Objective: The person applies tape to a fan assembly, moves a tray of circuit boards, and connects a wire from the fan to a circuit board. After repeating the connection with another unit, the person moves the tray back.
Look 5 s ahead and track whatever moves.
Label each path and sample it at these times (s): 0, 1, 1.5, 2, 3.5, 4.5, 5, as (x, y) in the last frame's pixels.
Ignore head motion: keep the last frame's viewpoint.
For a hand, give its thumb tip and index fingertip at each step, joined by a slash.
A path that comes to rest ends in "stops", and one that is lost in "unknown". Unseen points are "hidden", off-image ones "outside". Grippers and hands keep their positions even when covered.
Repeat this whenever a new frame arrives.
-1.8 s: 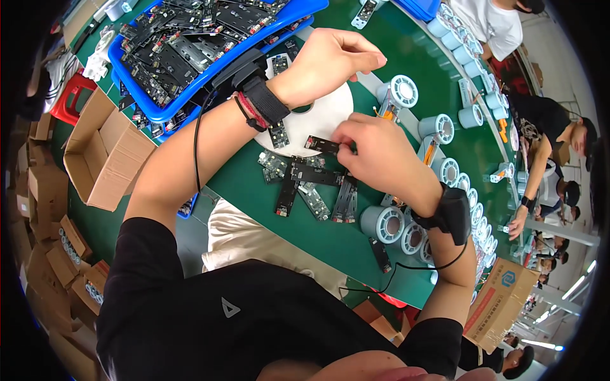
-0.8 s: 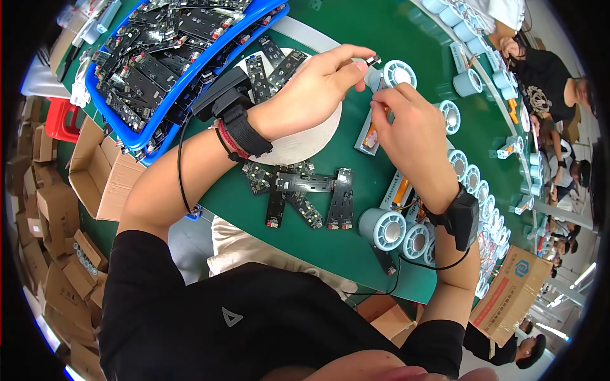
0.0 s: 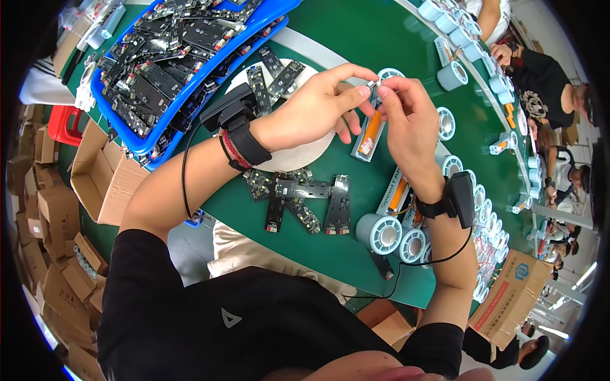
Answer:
black circuit board: (370, 88) (368, 94) (373, 100) (364, 94) (373, 102) (373, 112) (369, 111)
left hand: (371, 89)/(379, 82) (369, 99)/(380, 94) (370, 107)/(380, 96) (366, 100)/(377, 84) (364, 108)/(384, 93) (359, 119)/(381, 108) (357, 117)/(377, 103)
right hand: (383, 89)/(383, 84) (379, 96)/(380, 89) (396, 102)/(392, 96) (389, 93)/(388, 90) (386, 107)/(383, 103) (387, 117)/(380, 117) (383, 101)/(377, 91)

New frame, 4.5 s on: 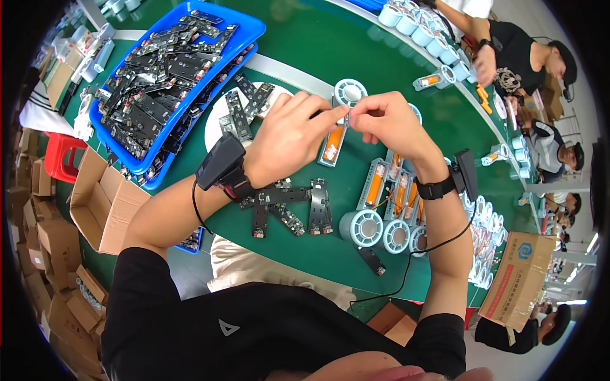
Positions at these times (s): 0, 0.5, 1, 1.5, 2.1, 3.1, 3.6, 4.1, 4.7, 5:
black circuit board: (339, 118) (337, 117) (328, 102) (327, 105) (329, 114) (336, 117) (334, 113) (335, 117) (335, 120) (337, 122)
light blue handheld fan assembly with orange battery: (338, 129) (338, 128) (340, 124) (346, 129) (344, 135) (351, 132) (355, 134) (351, 133) stops
left hand: (328, 127)/(345, 113) (326, 125)/(343, 110) (315, 109)/(331, 93) (324, 109)/(339, 101) (320, 117)/(342, 110) (322, 123)/(345, 112) (322, 123)/(343, 110) (334, 126)/(345, 108) (344, 127)/(343, 127) (346, 131)/(343, 129)
right hand: (354, 121)/(348, 122) (349, 108)/(343, 100) (342, 106)/(342, 101) (343, 113)/(336, 123) (341, 120)/(338, 130) (347, 117)/(345, 127) (344, 118)/(344, 126) (349, 125)/(350, 123) (363, 120)/(361, 117) (362, 125)/(359, 121)

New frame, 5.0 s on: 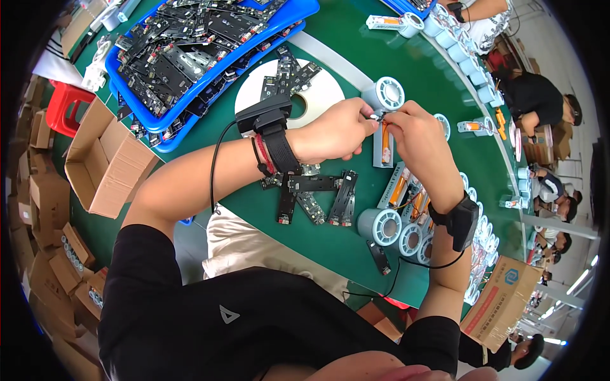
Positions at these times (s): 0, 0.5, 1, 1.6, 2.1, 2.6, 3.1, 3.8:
black circuit board: (375, 116) (373, 106) (370, 104) (375, 123) (383, 115) (384, 101) (384, 89) (404, 50)
light blue handheld fan assembly with orange battery: (384, 129) (383, 113) (380, 112) (383, 110) (386, 99) (386, 92) (385, 81) (407, 47)
left hand: (377, 126)/(372, 124) (376, 115)/(372, 112) (370, 110)/(366, 99) (377, 108)/(370, 100) (385, 96)/(375, 95) (390, 106)/(375, 97) (385, 93)/(374, 84) (442, 63)/(433, 51)
right hand: (393, 124)/(390, 120) (389, 107)/(386, 100) (387, 105)/(383, 99) (391, 106)/(388, 98) (389, 95)/(388, 95) (385, 92)/(385, 88) (389, 95)/(388, 78) (442, 70)/(442, 62)

